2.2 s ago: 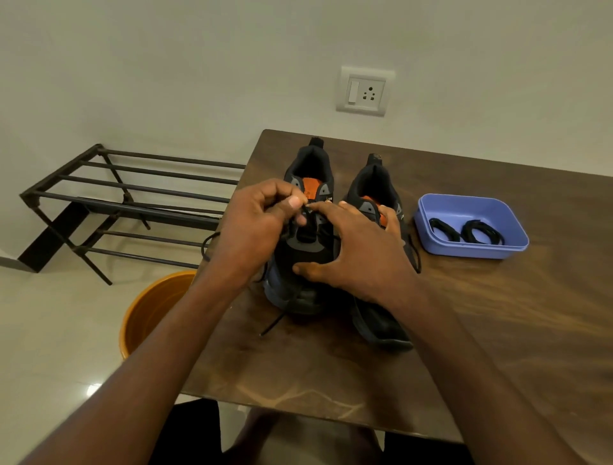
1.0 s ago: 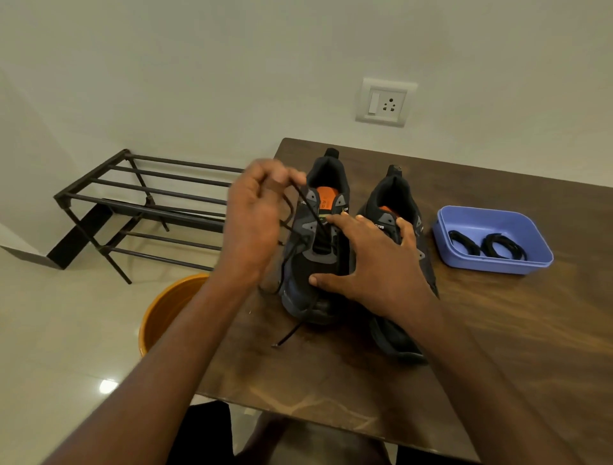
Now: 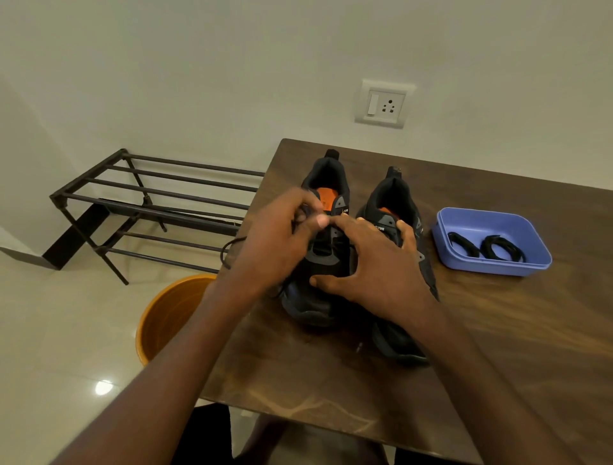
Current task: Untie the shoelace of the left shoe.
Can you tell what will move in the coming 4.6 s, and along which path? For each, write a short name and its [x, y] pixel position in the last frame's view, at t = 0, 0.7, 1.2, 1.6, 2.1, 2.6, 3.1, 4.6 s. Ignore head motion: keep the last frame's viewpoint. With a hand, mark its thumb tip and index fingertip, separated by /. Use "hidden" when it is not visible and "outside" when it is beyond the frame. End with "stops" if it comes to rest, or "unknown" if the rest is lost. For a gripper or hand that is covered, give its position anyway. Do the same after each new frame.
black shoelace: [306, 222] [311, 234] [295, 228] [281, 258] [320, 243] [348, 236] [348, 219] [383, 191]
left hand: [318, 217]/[319, 211] [324, 235]/[323, 226] [306, 212]/[310, 216] [295, 209]/[287, 241] [305, 271]/[328, 210] [314, 278]/[329, 221] [313, 277]/[319, 218] [315, 278]/[317, 222]
right hand: [310, 272]/[330, 209] [309, 271]/[328, 209] [307, 270]/[326, 208] [311, 255]/[324, 214] [318, 241]/[320, 232] [370, 214]/[367, 208] [365, 212]/[364, 205] [322, 243]/[319, 230]

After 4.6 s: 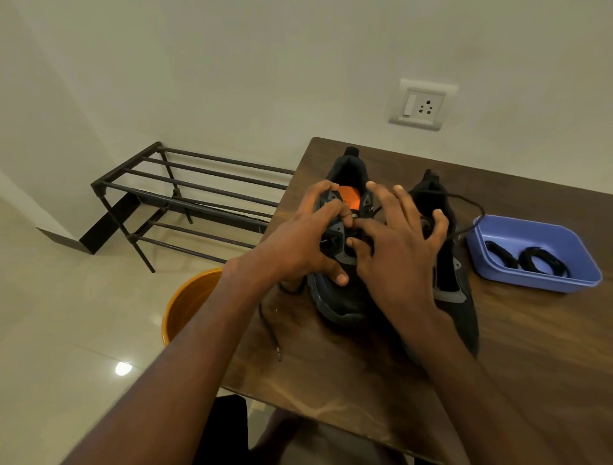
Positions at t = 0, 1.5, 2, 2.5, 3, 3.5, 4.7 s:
black shoelace: [421, 195] [384, 245] [446, 196] [386, 241] [487, 182] [383, 245] [465, 193]
left hand: [346, 279]/[350, 223] [382, 282]/[356, 222] [377, 283]/[361, 216] [372, 281]/[360, 218] [376, 286]/[363, 221] stops
right hand: [354, 244]/[352, 230] [371, 255]/[375, 237] [467, 181]/[451, 179] [357, 260]/[376, 253] [500, 174]/[486, 176] [372, 264]/[378, 250] [456, 192]/[447, 193]

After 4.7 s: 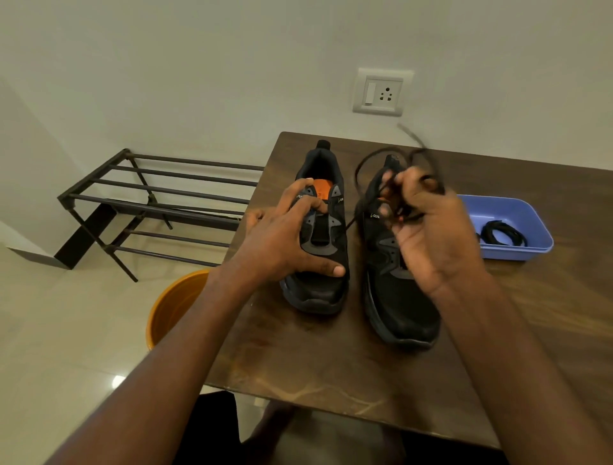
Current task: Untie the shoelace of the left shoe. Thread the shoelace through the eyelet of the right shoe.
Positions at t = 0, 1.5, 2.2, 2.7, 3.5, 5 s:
black shoelace: [407, 175] [356, 207] [391, 191] [252, 212] [164, 339] hidden
left hand: [343, 269]/[326, 210] [335, 266]/[312, 218] [344, 235]/[341, 198] [252, 208]/[270, 206] [151, 269]/[158, 266] [458, 266]/[455, 244]
right hand: [404, 174]/[395, 176] [345, 203]/[348, 184] [366, 188]/[361, 193] [267, 230]/[255, 192] [169, 267]/[163, 268] [502, 219]/[486, 207]

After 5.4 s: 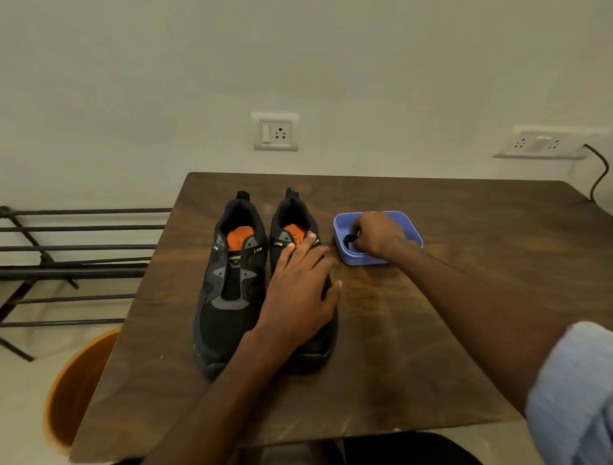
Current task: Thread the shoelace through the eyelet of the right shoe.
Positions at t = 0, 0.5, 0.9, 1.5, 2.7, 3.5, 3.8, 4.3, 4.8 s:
black shoelace: [351, 241] [337, 193] [323, 250] [340, 312] [345, 318] [353, 328] [348, 342] [349, 324] [341, 335]
black sneaker with orange insole: [301, 276] [301, 276] [301, 276] [301, 276] [301, 276] [303, 277] [296, 278] [279, 267] [279, 267]
black sneaker with orange insole: [231, 283] [231, 283] [231, 283] [231, 283] [231, 283] [231, 283] [227, 274] [207, 270] [206, 271]
left hand: [342, 279]/[340, 258] [304, 238]/[289, 206] [249, 262]/[268, 268] [274, 251]/[294, 262] [280, 251]/[292, 268] [304, 280]/[298, 269] [285, 276]/[273, 253] [286, 275]/[277, 267] [292, 281]/[281, 264]
right hand: [357, 242]/[360, 241] [353, 181]/[350, 179] [331, 238]/[322, 232] [319, 255]/[307, 239] [356, 254]/[352, 214] [339, 260]/[327, 263] [318, 259]/[313, 254] [316, 257]/[310, 250] [301, 271]/[298, 272]

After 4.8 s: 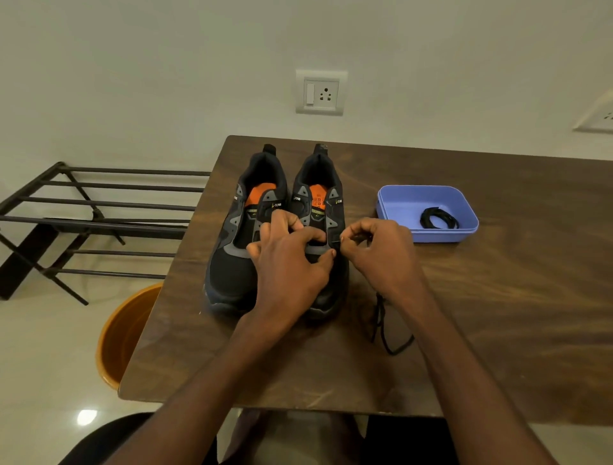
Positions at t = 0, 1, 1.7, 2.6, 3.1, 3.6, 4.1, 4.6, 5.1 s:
black sneaker with orange insole: [319, 236] [316, 238] [318, 241] [318, 240] [319, 240] [317, 240] [326, 246] stops
left hand: [333, 251]/[322, 232] [325, 244]/[325, 242] [306, 231]/[306, 222] [326, 245]/[327, 248] [303, 237]/[304, 220] [293, 215]/[296, 198] [331, 235]/[306, 234] [313, 229]/[304, 244] [299, 267]/[329, 222]
right hand: [343, 241]/[341, 242] [332, 259]/[319, 221] [328, 265]/[319, 219] [339, 253]/[331, 239] [324, 256]/[321, 231] [342, 216]/[331, 208] [340, 235]/[337, 226] [325, 249]/[320, 242] [323, 249]/[316, 242]

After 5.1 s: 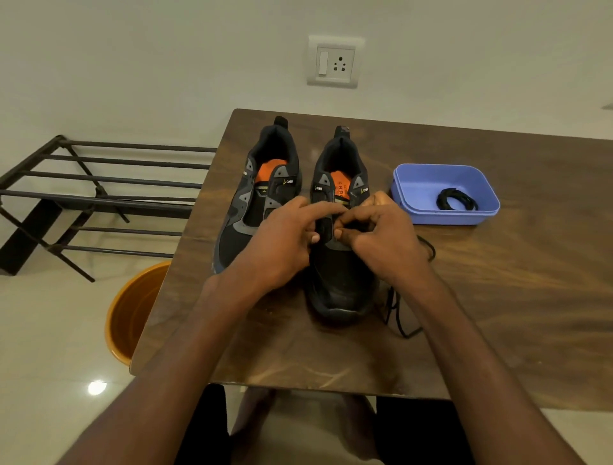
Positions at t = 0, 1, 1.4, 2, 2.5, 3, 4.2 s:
black shoelace: [397, 305] [397, 304] [398, 305] [401, 308] [398, 309] [406, 319] [401, 307]
black sneaker with orange insole: [341, 230] [338, 227] [334, 224] stops
left hand: [312, 247]/[345, 200] [316, 225]/[326, 204] [279, 178]/[291, 184] [292, 167]/[303, 176] [304, 223]/[304, 214] [264, 136]/[276, 148] [325, 231]/[311, 233]
right hand: [338, 229]/[331, 221] [337, 234]/[331, 226] [323, 245]/[335, 196] [318, 243]/[338, 187] [316, 241]/[338, 186] [317, 241]/[337, 187] [328, 239]/[349, 198]

